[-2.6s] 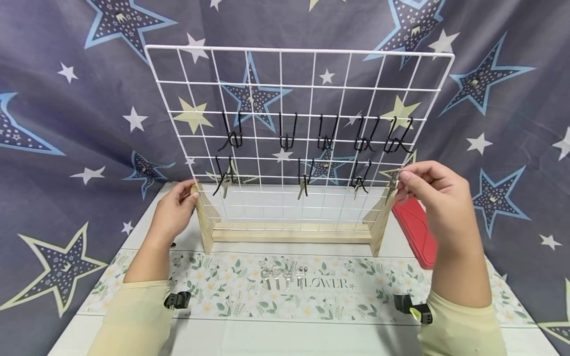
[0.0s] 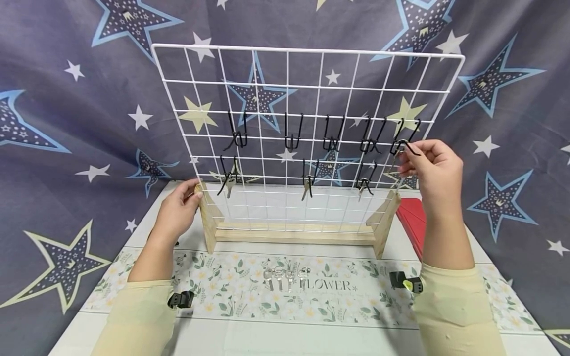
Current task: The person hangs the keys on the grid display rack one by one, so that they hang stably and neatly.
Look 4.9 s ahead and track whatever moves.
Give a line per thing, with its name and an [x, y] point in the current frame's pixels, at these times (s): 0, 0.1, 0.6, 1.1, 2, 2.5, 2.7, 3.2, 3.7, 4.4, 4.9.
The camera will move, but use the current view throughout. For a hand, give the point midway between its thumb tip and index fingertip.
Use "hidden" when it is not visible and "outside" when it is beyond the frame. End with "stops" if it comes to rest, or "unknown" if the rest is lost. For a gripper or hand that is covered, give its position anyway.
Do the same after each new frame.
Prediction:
silver key with ring: [305, 278] [305, 278] [305, 278] [305, 278] [305, 278] [305, 278] [305, 278] [305, 277] [306, 275] [307, 263] [303, 251]
right hand: [400, 149] [399, 150] [399, 158] [376, 182] [311, 251] [306, 268] [304, 272] [304, 272] [305, 269] [306, 253] [300, 243]

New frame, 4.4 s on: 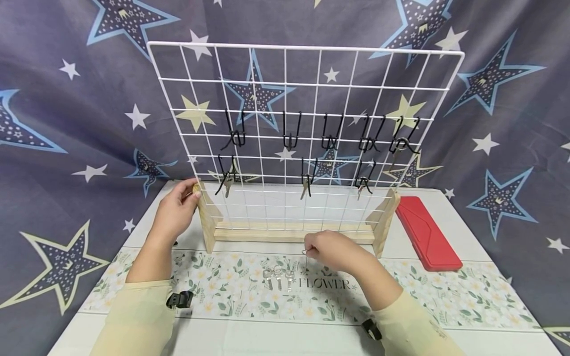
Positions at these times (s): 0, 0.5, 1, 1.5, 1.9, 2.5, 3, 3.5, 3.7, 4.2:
silver key with ring: [305, 263] [301, 251] [307, 234] [317, 228] [332, 218] [360, 198] [373, 182] [374, 170] [373, 167] [366, 162]
right hand: [305, 252] [299, 243] [304, 226] [314, 218] [331, 208] [363, 185] [380, 171] [380, 160] [379, 157] [372, 153]

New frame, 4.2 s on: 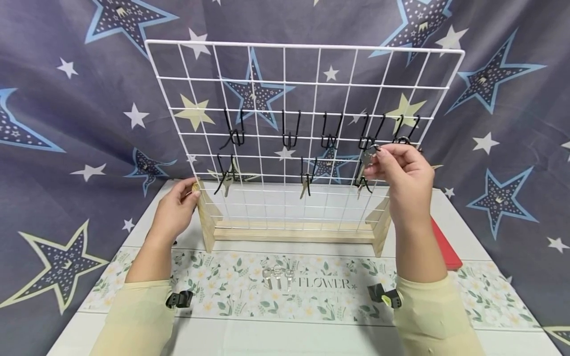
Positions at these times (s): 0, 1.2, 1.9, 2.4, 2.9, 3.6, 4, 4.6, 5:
right hand: [372, 153] [365, 144] [366, 144] [365, 148] [367, 162] [332, 207] [308, 231] [294, 251] [289, 264]

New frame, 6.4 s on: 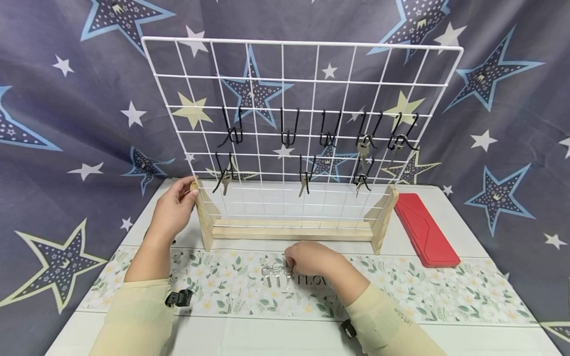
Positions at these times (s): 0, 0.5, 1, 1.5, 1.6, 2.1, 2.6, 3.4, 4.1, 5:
silver key with ring: [288, 273] [288, 272] [285, 270] [282, 269] [281, 269] [279, 263] [283, 253] [309, 226] [327, 196] [331, 169]
right hand: [287, 269] [286, 265] [282, 262] [278, 259] [277, 257] [273, 252] [278, 243] [308, 216] [328, 186] [336, 160]

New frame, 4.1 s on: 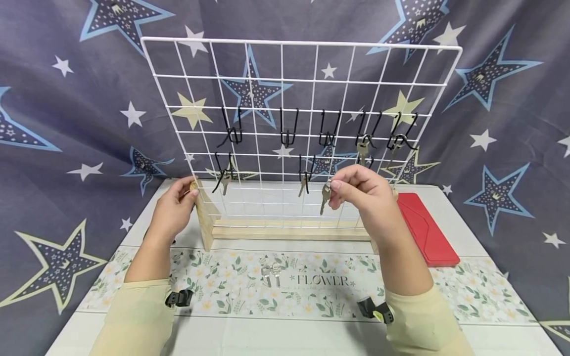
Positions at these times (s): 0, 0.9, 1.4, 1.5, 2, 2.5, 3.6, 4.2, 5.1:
silver key with ring: [326, 196] [330, 169] [329, 160] [328, 159] [326, 159] [327, 155] [328, 150] stops
right hand: [328, 185] [335, 160] [333, 153] [332, 152] [329, 147] [326, 143] [325, 138] [325, 145] [324, 156]

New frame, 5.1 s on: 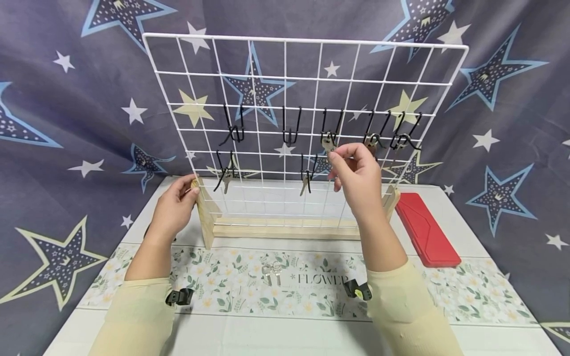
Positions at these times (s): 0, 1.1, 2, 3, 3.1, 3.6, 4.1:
right hand: [326, 155] [296, 221] [275, 251] [272, 262] [272, 263] stops

